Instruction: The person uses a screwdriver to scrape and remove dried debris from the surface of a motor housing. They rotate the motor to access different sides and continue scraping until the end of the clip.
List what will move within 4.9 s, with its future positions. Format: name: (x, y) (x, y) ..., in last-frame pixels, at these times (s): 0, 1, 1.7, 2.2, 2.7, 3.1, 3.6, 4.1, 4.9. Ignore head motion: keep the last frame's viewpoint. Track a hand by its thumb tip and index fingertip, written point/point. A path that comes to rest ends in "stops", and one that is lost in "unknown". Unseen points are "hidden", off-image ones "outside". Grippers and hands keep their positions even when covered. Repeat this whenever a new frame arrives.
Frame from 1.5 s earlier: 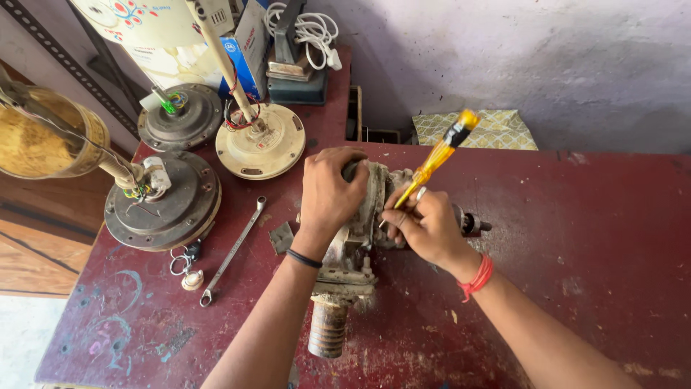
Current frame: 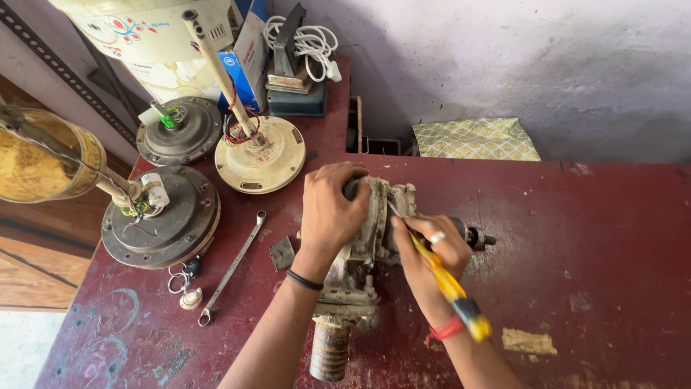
yellow-handled screwdriver: (441, 276) (436, 279) (406, 282) (406, 277) (403, 290) (400, 284) (406, 290) (401, 247) (398, 278)
left hand: (363, 181)/(364, 175) (384, 189)/(373, 178) (377, 183)/(371, 178) (367, 183)/(373, 181) (355, 176)/(361, 172) (356, 178)/(362, 176) (355, 177)/(362, 175) (356, 178)/(362, 175) (360, 180)/(370, 179)
right hand: (396, 217)/(403, 216) (401, 220)/(409, 220) (388, 230)/(394, 229) (389, 233)/(394, 232) (383, 239)/(391, 242) (377, 232)/(383, 232) (378, 230)/(383, 235) (381, 216)/(386, 216) (381, 227)/(387, 229)

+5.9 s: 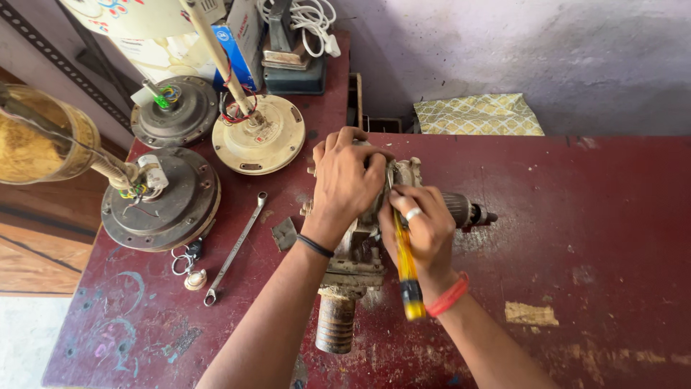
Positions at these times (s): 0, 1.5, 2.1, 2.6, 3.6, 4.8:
yellow-handled screwdriver: (404, 251) (401, 251) (437, 248) (533, 247) (511, 258) (420, 244)
left hand: (377, 157)/(382, 155) (374, 153)/(384, 153) (379, 172)/(390, 149) (359, 163)/(370, 145) (402, 178)/(388, 148) (383, 166)/(373, 148)
right hand: (384, 203)/(389, 197) (385, 205)/(388, 202) (411, 196)/(417, 192) (476, 201)/(478, 202) (465, 220)/(470, 215) (397, 200)/(402, 191)

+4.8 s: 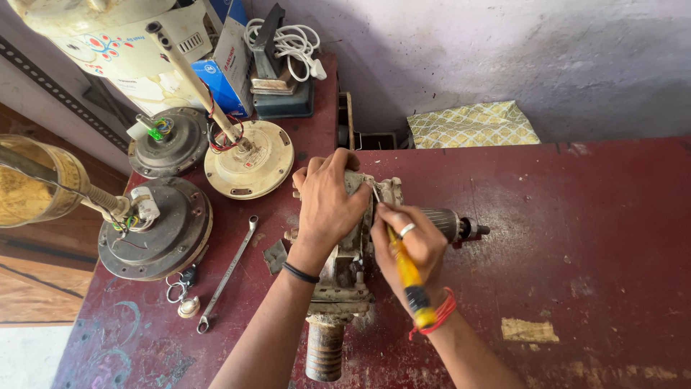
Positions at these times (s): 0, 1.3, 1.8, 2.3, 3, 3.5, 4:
yellow-handled screwdriver: (403, 261) (408, 261) (392, 286) (393, 257) (383, 245) (385, 283) (384, 255)
left hand: (364, 185)/(354, 168) (334, 175)/(339, 158) (335, 175)/(337, 162) (336, 176)/(337, 165) (333, 174)/(337, 166) (335, 174)/(337, 165) (335, 176)/(341, 172)
right hand: (378, 218)/(382, 210) (381, 216)/(382, 215) (364, 223)/(366, 224) (366, 225)/(369, 227) (371, 222)/(369, 214) (361, 219)/(364, 220) (369, 226)/(368, 221)

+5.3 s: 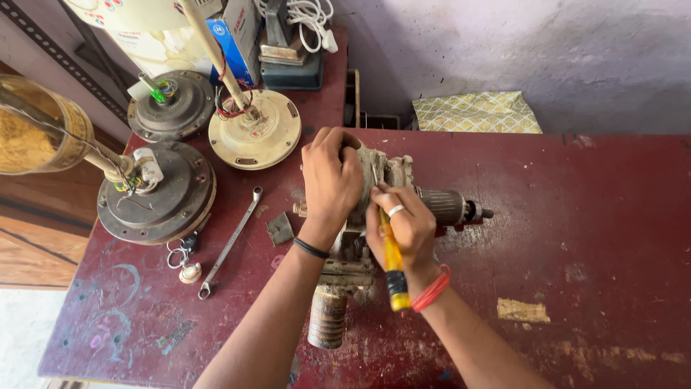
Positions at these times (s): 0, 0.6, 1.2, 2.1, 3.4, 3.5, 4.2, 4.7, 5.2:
yellow-handled screwdriver: (389, 242) (401, 250) (404, 274) (402, 239) (419, 209) (430, 214) (449, 194) (412, 230) (410, 241)
left hand: (345, 150)/(353, 150) (344, 149)/(353, 152) (344, 148)/(353, 148) (345, 150)/(352, 151) (339, 150)/(342, 139) (340, 149)/(343, 139) (342, 149)/(345, 144) stops
right hand: (372, 207)/(376, 206) (376, 208)/(379, 208) (374, 209)/(377, 208) (378, 194)/(383, 196) (385, 169)/(389, 164) (387, 164)/(392, 165) (388, 160)/(394, 163) (382, 184)/(386, 185) (380, 193)/(382, 194)

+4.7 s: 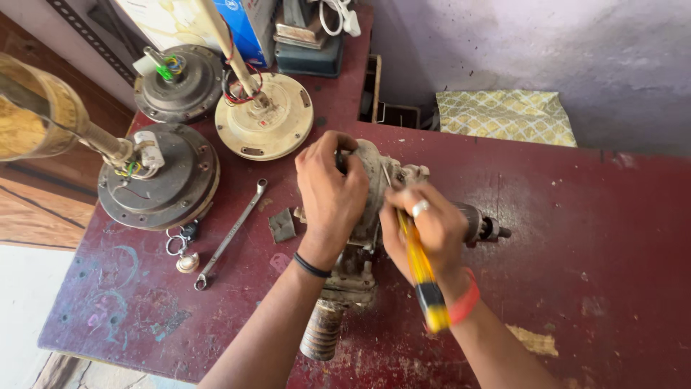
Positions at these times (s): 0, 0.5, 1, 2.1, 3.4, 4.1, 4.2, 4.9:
yellow-handled screwdriver: (413, 251) (410, 263) (397, 276) (403, 278) (398, 264) (398, 268) (394, 234) (395, 233)
right hand: (386, 196)/(390, 198) (382, 207)/(385, 210) (382, 217)/(382, 216) (381, 215)/(383, 214) (378, 209)/(379, 210) (381, 206)/(382, 205) (385, 210)/(386, 205) (382, 200)/(381, 196)

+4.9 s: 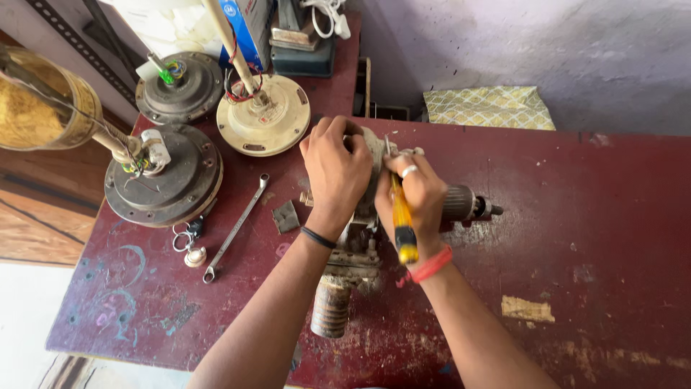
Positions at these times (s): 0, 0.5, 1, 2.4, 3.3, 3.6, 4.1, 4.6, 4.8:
yellow-handled screwdriver: (399, 205) (413, 229) (399, 232) (541, 244) (431, 222) (433, 223) (437, 208) (449, 192) (435, 209)
dirty metal motor housing with rotor: (369, 209) (371, 207) (370, 209) (376, 222) stops
left hand: (355, 139)/(358, 140) (354, 132)/(356, 133) (355, 135)/(358, 135) (386, 154)/(382, 125) (389, 160)/(375, 145) (390, 160)/(375, 147) (387, 161)/(376, 144) (372, 153)/(374, 134) (370, 154)/(373, 137)
right hand: (386, 176)/(385, 171) (388, 174)/(389, 171) (386, 189)/(389, 188) (493, 211)/(486, 213) (402, 182)/(404, 178) (401, 180)/(406, 175) (408, 171)/(411, 169) (402, 163)/(405, 159) (396, 169)/(400, 166)

